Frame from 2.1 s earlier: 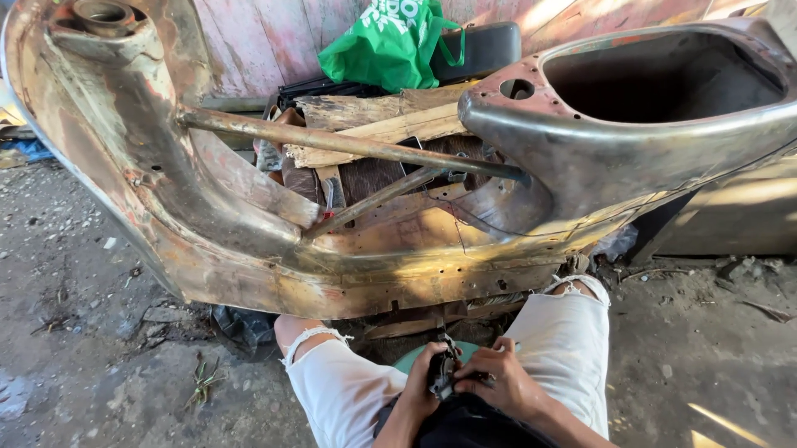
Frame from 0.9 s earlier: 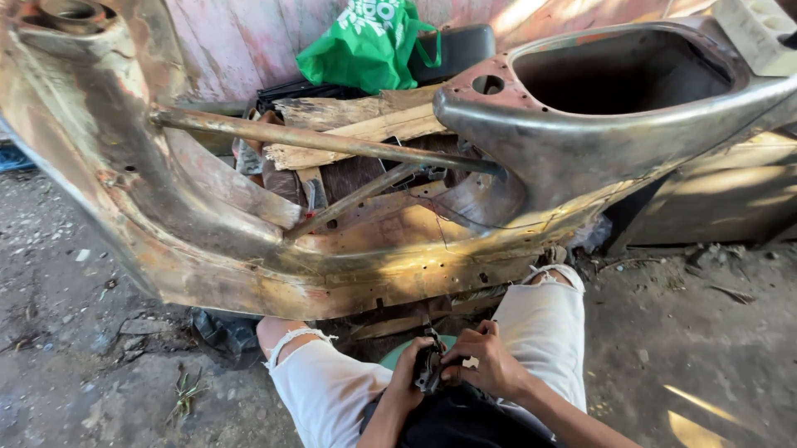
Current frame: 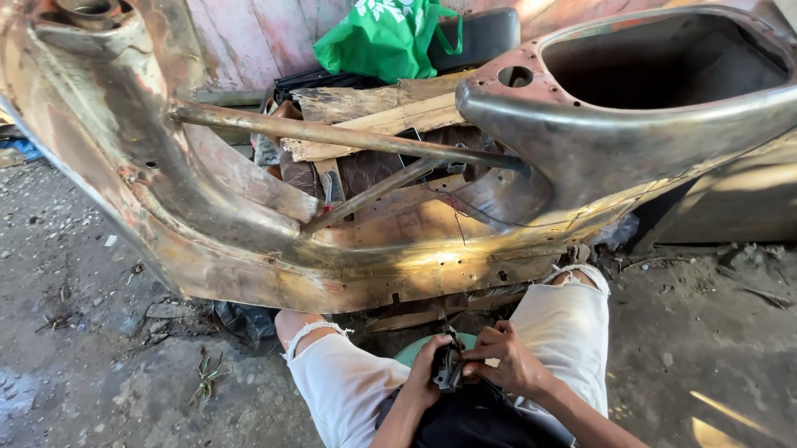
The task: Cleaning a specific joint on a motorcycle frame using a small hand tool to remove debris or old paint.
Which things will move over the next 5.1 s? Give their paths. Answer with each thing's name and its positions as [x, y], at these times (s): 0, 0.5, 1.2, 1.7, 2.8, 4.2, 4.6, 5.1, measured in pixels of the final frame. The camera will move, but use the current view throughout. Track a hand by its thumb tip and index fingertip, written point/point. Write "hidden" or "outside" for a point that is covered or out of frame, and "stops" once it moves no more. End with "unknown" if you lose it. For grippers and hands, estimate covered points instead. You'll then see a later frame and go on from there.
dark metal lever tool: hidden [476, 367] [482, 368] [476, 382] [483, 366] [465, 343] [463, 327] [481, 356]
left hand: [444, 338]/[458, 343] [437, 336]/[453, 340] [449, 344]/[460, 350] [448, 349]/[464, 350] [445, 346]/[460, 350] [425, 337]/[439, 332] [427, 335]/[447, 334] [423, 339]/[439, 334]
right hand: [464, 376]/[460, 361] [456, 384]/[459, 367] [465, 389]/[471, 379] [457, 399]/[465, 390] [466, 382]/[470, 375] [448, 375]/[465, 333] [448, 354]/[464, 313] [466, 363]/[466, 360]

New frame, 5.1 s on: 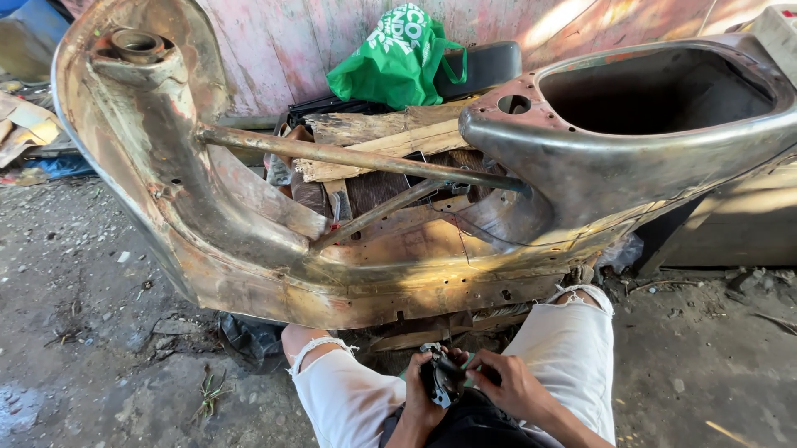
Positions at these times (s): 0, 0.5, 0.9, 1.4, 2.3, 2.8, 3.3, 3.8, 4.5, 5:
dark metal lever tool: [486, 371] [485, 368] [486, 363] [474, 367] [480, 354] [471, 358] [467, 354] [466, 348] [463, 353] [465, 355]
right hand: [470, 378]/[470, 375] [467, 376]/[474, 375] [469, 376]/[468, 370] [450, 376]/[457, 364] [470, 384]/[483, 350] [454, 374]/[466, 353] [449, 381]/[466, 345] [449, 365]/[466, 330] [446, 389]/[464, 339] [446, 382]/[465, 337]

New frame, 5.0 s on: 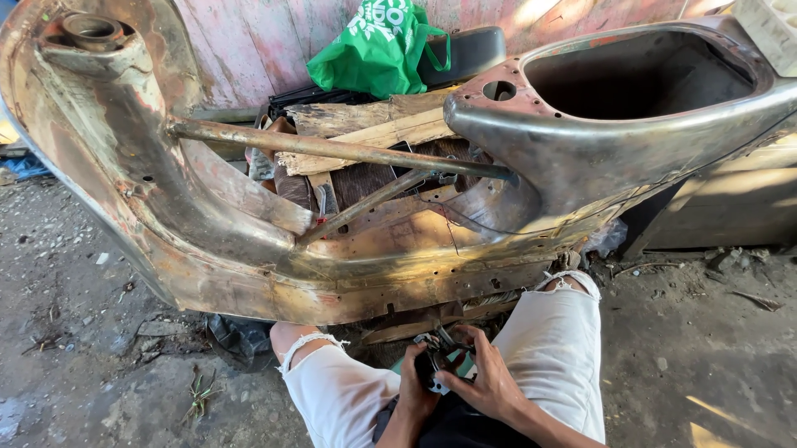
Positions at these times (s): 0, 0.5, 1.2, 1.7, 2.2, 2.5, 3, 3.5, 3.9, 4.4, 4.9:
dark metal lever tool: [457, 347] [460, 341] [475, 354] [468, 357] [462, 360] [464, 360] [462, 353] [468, 351] [469, 351] [474, 353] [484, 353]
right hand: [439, 376]/[457, 329] [448, 377]/[462, 327] [455, 359]/[455, 350] [451, 371]/[452, 351] [432, 381]/[444, 341] [447, 390]/[465, 331] [435, 378]/[459, 324] [450, 386]/[473, 324] [447, 391]/[470, 324] [431, 378]/[458, 319] [462, 368]/[462, 357]

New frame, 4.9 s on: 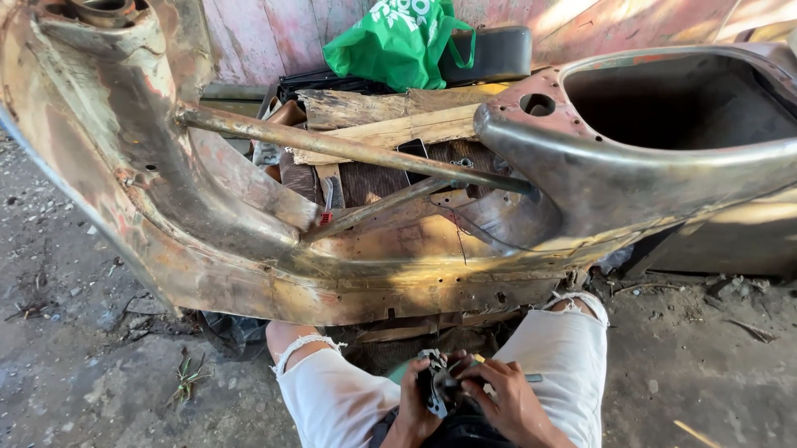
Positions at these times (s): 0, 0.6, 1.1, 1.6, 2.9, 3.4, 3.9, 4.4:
small black and silver metal housing: [436, 382] [447, 386] [448, 404] [444, 405] [447, 399] stops
dark metal lever tool: [491, 376] [494, 382] [500, 392] [492, 411] [489, 429] [485, 412] stops
left hand: [427, 361]/[460, 353] [435, 360]/[460, 359] [438, 378]/[464, 379] [436, 379]/[464, 378] [442, 372]/[463, 372] [440, 370]/[459, 370] [440, 377]/[473, 378] [443, 373]/[462, 372]
right hand: [466, 389]/[467, 378] [469, 405]/[473, 399] [474, 424]/[470, 407] [462, 428]/[452, 415] [466, 432]/[466, 423] [467, 421]/[462, 411] [467, 429]/[464, 420] [470, 420]/[469, 410]

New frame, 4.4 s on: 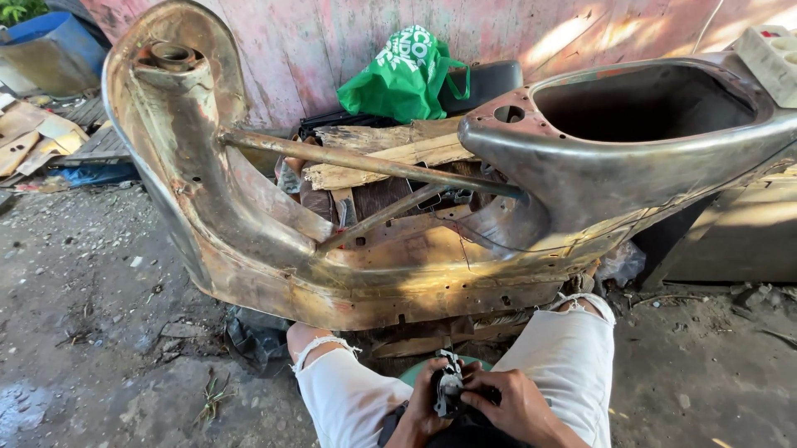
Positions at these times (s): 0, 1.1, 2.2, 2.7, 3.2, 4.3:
dark metal lever tool: [487, 393] [488, 398] [488, 403] [488, 411] [493, 401] [494, 409]
right hand: [468, 400]/[468, 392] [472, 404]/[475, 399] [472, 408]/[471, 403] [469, 416]/[473, 410] [475, 406]/[474, 397] [478, 412]/[479, 404]

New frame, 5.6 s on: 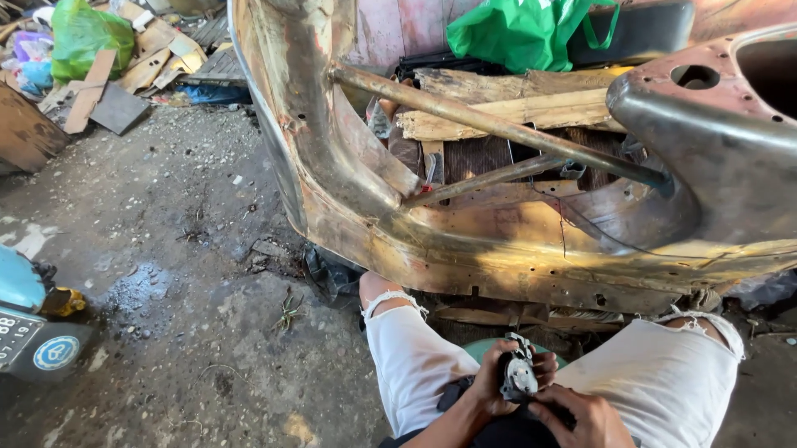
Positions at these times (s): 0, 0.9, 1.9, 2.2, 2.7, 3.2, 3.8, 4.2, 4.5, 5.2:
small black and silver metal housing: [518, 371] [523, 370] [528, 362] [528, 351] [516, 348] [514, 351] [519, 364] [515, 361] [519, 366] [522, 370]
dark metal lever tool: [559, 414] [575, 405] [551, 377] [571, 363] [559, 359] [556, 383] [558, 366] [549, 372] stops
left hand: [513, 345]/[541, 353] [515, 347]/[534, 346] [515, 340]/[534, 340] [503, 335]/[535, 336] [492, 327]/[527, 327] [500, 327]/[522, 329] [512, 337]/[536, 341] [506, 337]/[527, 335] [514, 346]/[533, 340] [523, 355]/[535, 346]
right hand: [538, 410]/[541, 405] [551, 400]/[552, 386] [522, 384]/[542, 352] [547, 355]/[557, 344] [549, 363]/[549, 368] [538, 379]/[544, 382] [540, 364]/[542, 349] [541, 377]/[541, 366] [538, 374]/[541, 361] [545, 379]/[544, 386]

